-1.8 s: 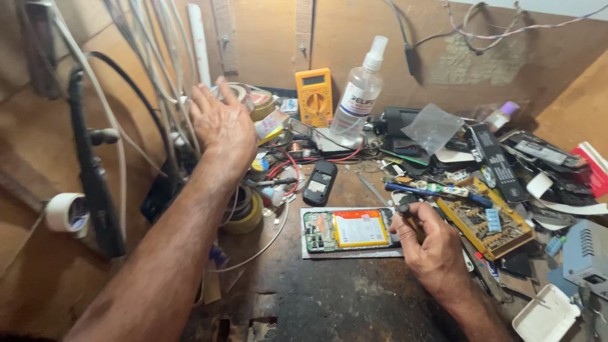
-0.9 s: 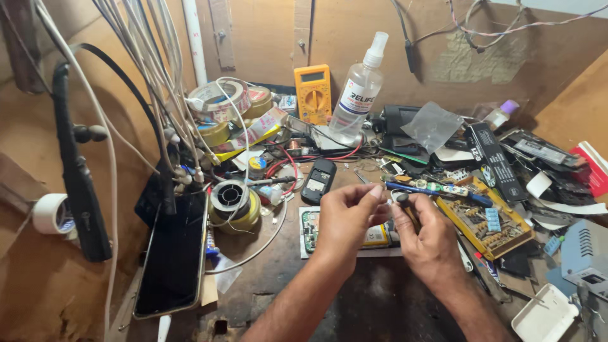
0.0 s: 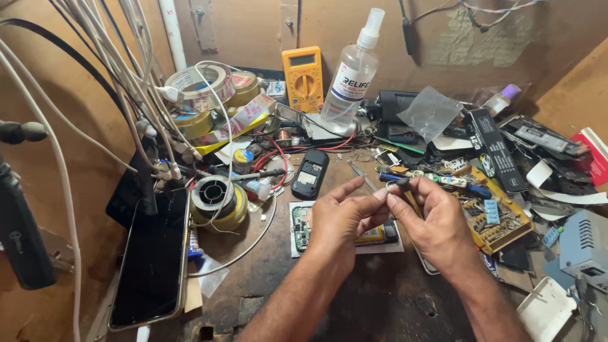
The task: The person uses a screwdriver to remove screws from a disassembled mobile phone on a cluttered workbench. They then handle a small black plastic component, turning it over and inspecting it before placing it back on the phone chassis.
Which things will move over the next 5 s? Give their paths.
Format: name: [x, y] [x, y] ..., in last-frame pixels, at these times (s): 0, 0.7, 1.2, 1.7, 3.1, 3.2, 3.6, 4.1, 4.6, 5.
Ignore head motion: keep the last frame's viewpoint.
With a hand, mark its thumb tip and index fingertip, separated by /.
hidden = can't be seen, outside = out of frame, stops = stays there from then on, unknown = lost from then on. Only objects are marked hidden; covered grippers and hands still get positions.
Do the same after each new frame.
yellow precision screwdriver with black cap: [411, 201] [399, 215] [400, 212] [424, 208] [426, 206] [427, 204] [433, 214] [455, 201] [430, 205] [429, 206]
left hand: [380, 194]/[362, 180] [369, 208]/[362, 193] [340, 212]/[354, 191] [367, 227]/[359, 218] [366, 214]/[358, 210] [368, 211]/[362, 210] [362, 195]/[367, 208] [367, 198]/[367, 188] [368, 202]/[365, 196] [368, 203]/[364, 197]
right hand: [391, 200]/[388, 194] [381, 218]/[383, 220] [384, 217]/[388, 212] [405, 210]/[404, 205] [417, 204]/[403, 206] [419, 201]/[405, 205] [432, 195]/[423, 196] [439, 199]/[481, 176] [414, 206]/[455, 177] [413, 207]/[452, 179]

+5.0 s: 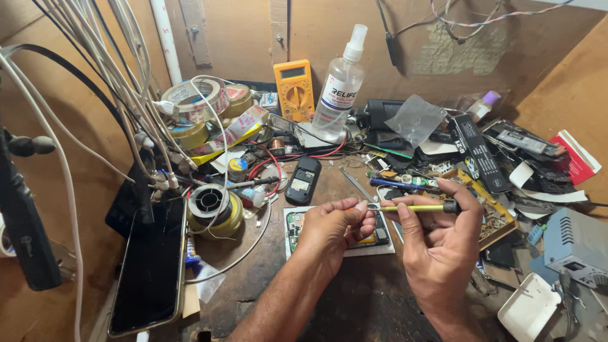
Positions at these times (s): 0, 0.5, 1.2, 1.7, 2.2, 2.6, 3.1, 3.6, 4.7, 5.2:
yellow precision screwdriver with black cap: [418, 208] [420, 203] [422, 213] [433, 212] [432, 213] [436, 216] [432, 218] [431, 219] [422, 213] [408, 205]
left hand: [362, 208]/[357, 202] [361, 209]/[356, 202] [353, 197]/[365, 208] [353, 195]/[359, 205] [362, 255]/[346, 198] [360, 251]/[345, 200] [362, 251]/[341, 204] stops
right hand: [403, 209]/[439, 181] [404, 205]/[431, 183] [423, 205]/[438, 197] [433, 204]/[451, 196] [423, 207]/[445, 193] [430, 210]/[452, 196] [424, 214]/[447, 198] [424, 215]/[446, 199] [413, 211]/[427, 190] [399, 210]/[407, 192]

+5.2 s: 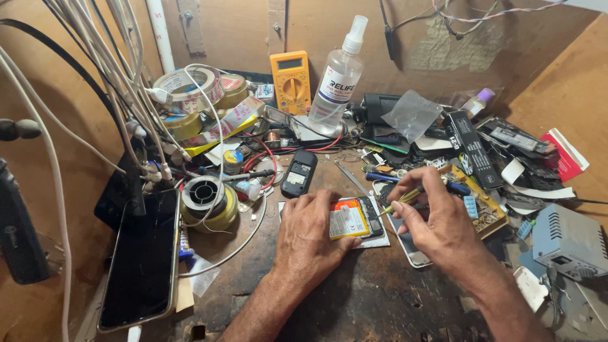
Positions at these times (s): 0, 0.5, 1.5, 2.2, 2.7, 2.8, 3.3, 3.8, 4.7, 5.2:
yellow precision screwdriver with black cap: [402, 200] [400, 197] [401, 199] [397, 196] [399, 200] [399, 199] [395, 196] [482, 187] [431, 234] [426, 231]
right hand: [393, 205]/[401, 187] [387, 195]/[408, 182] [390, 202]/[394, 184] [386, 198]/[398, 182] [386, 203]/[400, 193] [387, 202]/[402, 190] [381, 199]/[391, 182] [467, 183]/[483, 170] [413, 236]/[422, 230] [402, 234]/[421, 233]

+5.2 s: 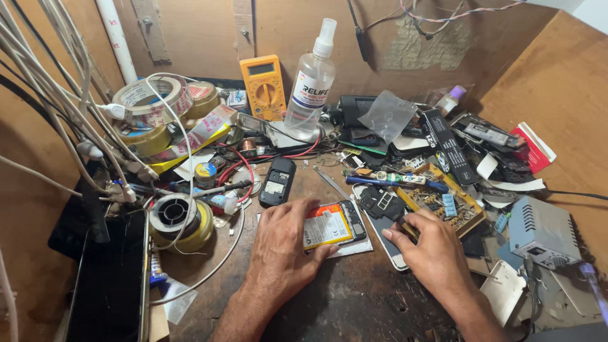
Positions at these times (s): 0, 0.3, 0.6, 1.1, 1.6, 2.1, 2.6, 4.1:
yellow precision screwdriver with black cap: [409, 228] [407, 227] [410, 219] [375, 202] [365, 210] [389, 181] [396, 197] [394, 209]
left hand: [332, 251]/[315, 202] [333, 249]/[316, 201] [334, 250]/[320, 203] [339, 198]/[341, 191] [335, 208]/[327, 201] [351, 183]/[340, 173] [334, 184]/[314, 182] [338, 203]/[318, 200]
right hand: [386, 233]/[404, 230] [397, 225]/[408, 222] [397, 217]/[410, 216] [357, 205]/[363, 207] [348, 209]/[354, 206] [370, 180]/[377, 180] [387, 183]/[376, 177] [385, 211]/[409, 188]

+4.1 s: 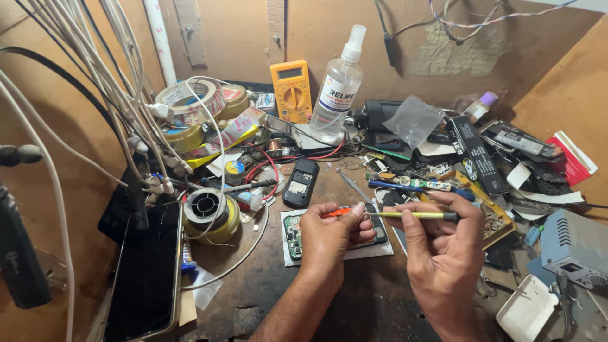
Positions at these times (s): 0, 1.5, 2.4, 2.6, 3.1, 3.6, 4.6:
yellow precision screwdriver with black cap: [416, 216] [426, 223] [417, 217] [418, 217] [415, 213] [416, 212] [410, 206]
left hand: [359, 207]/[339, 203] [355, 202]/[358, 209] [358, 249]/[344, 203] [360, 248]/[345, 204] stops
right hand: [407, 217]/[433, 195] [422, 216]/[442, 209] [409, 215]/[433, 192] [410, 216]/[432, 193] [407, 212]/[426, 189] [407, 210]/[424, 186] [402, 208]/[413, 181]

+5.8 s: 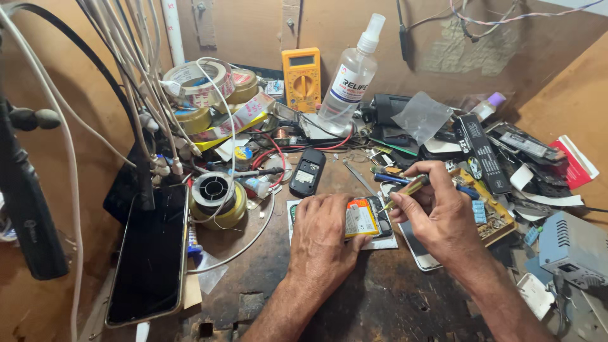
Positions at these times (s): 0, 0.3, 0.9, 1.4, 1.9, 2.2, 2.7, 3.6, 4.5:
yellow precision screwdriver with black cap: [404, 193] [405, 192] [401, 193] [400, 192] [402, 192] [400, 193] [402, 193] [430, 198] [405, 204]
right hand: [396, 197]/[407, 177] [399, 196]/[410, 177] [395, 193]/[401, 174] [393, 196]/[405, 180] [393, 195]/[405, 179] [392, 194]/[407, 181] [391, 193]/[403, 178] [423, 196]/[441, 176] [399, 203]/[414, 183]

